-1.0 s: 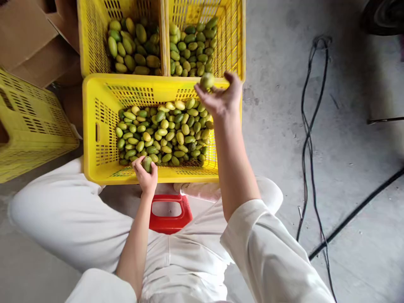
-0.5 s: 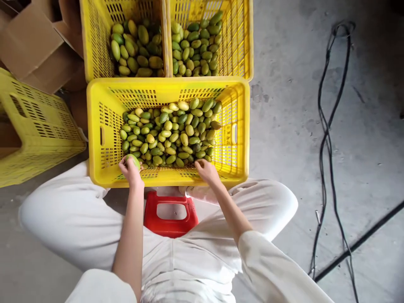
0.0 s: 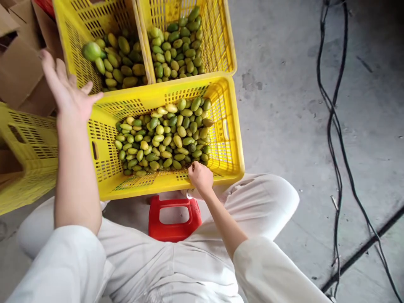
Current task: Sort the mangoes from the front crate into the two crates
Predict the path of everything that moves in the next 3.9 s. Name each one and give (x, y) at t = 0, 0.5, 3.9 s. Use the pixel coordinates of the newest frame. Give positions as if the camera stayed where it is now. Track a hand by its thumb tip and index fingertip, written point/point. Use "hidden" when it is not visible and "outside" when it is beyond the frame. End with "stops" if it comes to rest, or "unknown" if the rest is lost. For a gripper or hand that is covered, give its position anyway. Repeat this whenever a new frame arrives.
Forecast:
left hand: (48, 56)/(68, 60) (180, 162)/(182, 156) (147, 167)/(147, 162)
right hand: (191, 166)/(192, 169) (192, 165)/(191, 169) (188, 156)/(181, 157)

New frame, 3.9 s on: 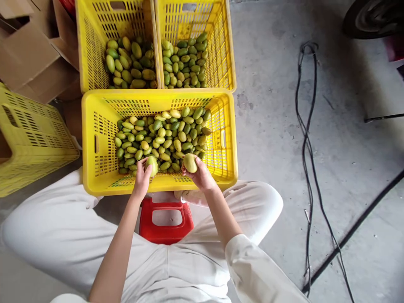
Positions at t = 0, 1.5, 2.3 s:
long light-green mango: (151, 165) (149, 170) (157, 176)
left hand: (151, 165)/(149, 160) (147, 169)/(147, 166) (152, 169)/(158, 163)

